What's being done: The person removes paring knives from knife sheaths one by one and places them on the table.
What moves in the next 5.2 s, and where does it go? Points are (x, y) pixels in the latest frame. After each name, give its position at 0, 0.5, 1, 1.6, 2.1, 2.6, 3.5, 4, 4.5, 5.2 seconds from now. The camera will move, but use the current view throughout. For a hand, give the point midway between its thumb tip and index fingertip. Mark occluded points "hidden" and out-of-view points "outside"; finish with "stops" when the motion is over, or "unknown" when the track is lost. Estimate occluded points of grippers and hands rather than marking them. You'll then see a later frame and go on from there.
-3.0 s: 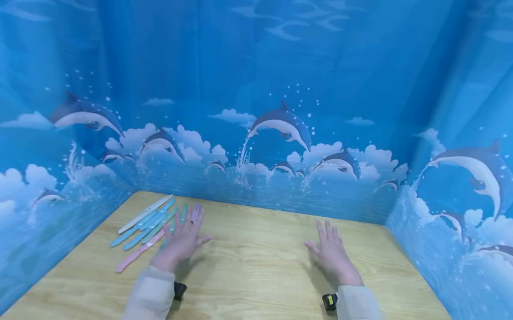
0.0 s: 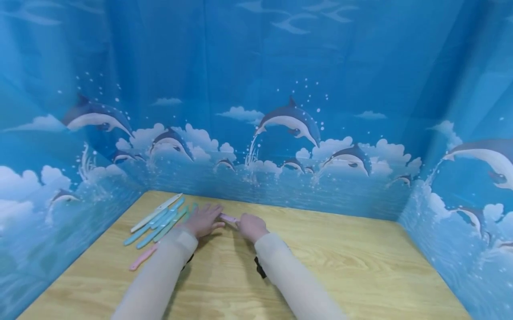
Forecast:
lilac paring knife with dark blade: (237, 223) (255, 226) (274, 237) (277, 243) (276, 246) (277, 245) (278, 244) stops
lilac knife sheath: (228, 219) (244, 224) (262, 237) (265, 243) (263, 246) (265, 246) (262, 245) stops
left hand: (223, 216) (242, 222) (261, 239) (267, 248) (268, 248) (269, 249) (267, 246) stops
right hand: (239, 226) (254, 231) (276, 240) (276, 245) (273, 246) (276, 245) (277, 244) (278, 244) stops

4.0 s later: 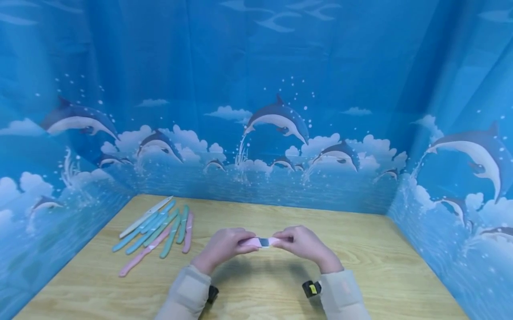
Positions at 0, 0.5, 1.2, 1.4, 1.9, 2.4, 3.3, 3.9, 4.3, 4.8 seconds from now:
lilac paring knife with dark blade: (270, 242) (271, 241) (273, 242) (273, 241) (275, 241) (276, 241) (279, 241) stops
right hand: (270, 242) (270, 242) (273, 242) (273, 242) (276, 242) (277, 242) (280, 242) stops

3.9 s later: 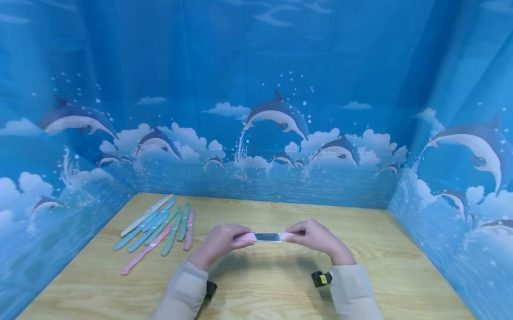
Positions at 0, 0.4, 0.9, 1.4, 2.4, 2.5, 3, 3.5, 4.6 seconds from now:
lilac paring knife with dark blade: (281, 236) (282, 237) (282, 236) (284, 236) (287, 236) (287, 236) (288, 236) (290, 236) (283, 219)
lilac knife sheath: (246, 237) (246, 237) (246, 236) (245, 236) (245, 236) (244, 236) (244, 236) (245, 236) (235, 223)
right hand: (283, 238) (283, 237) (283, 237) (285, 237) (288, 236) (288, 236) (290, 236) (292, 236) (288, 223)

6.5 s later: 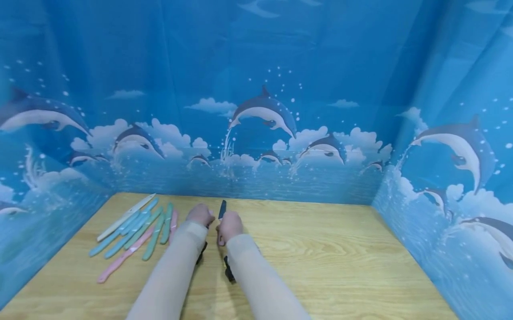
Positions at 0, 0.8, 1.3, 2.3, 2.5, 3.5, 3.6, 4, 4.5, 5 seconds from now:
pink paring knife with white blade: (173, 229) (173, 229) (173, 229) (173, 229) (174, 227) (180, 224) (180, 223) (186, 221) (214, 229) (237, 238)
pink knife sheath: (175, 219) (175, 219) (175, 219) (175, 219) (175, 218) (186, 216) (188, 216) (195, 213) (227, 224) (249, 235)
left hand: (209, 220) (211, 221) (200, 212) (173, 231) (172, 234) unknown
right hand: (218, 230) (218, 230) (217, 230) (218, 229) (218, 229) (218, 213) (214, 212) (207, 220) (234, 230) (252, 235)

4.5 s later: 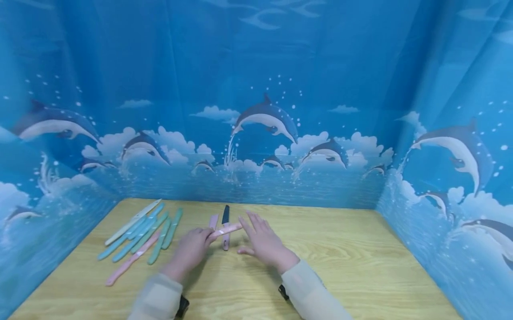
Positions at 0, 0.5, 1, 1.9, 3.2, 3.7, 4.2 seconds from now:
pink paring knife with white blade: (218, 233) (240, 242) (248, 245) (251, 249) stops
pink knife sheath: (231, 228) (252, 239) (260, 244) (265, 247) stops
left hand: (214, 237) (241, 244) (249, 248) (254, 250) stops
right hand: (238, 234) (255, 239) (263, 246) (265, 249) stops

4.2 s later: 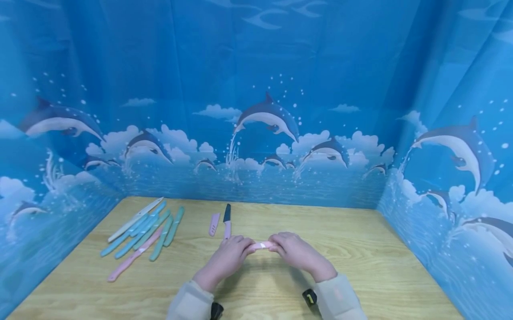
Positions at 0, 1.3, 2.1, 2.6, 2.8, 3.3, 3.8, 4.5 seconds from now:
pink paring knife with white blade: (253, 246) (256, 246) (256, 246) (256, 246) (256, 246) (256, 247) (256, 246) (238, 237)
pink knife sheath: (269, 244) (273, 244) (275, 244) (275, 244) (275, 244) (276, 244) (277, 244) (300, 231)
left hand: (255, 250) (256, 250) (255, 250) (256, 250) (255, 250) (255, 250) (255, 250) (234, 242)
right hand: (268, 248) (269, 248) (271, 248) (272, 247) (271, 247) (272, 248) (273, 247) (296, 234)

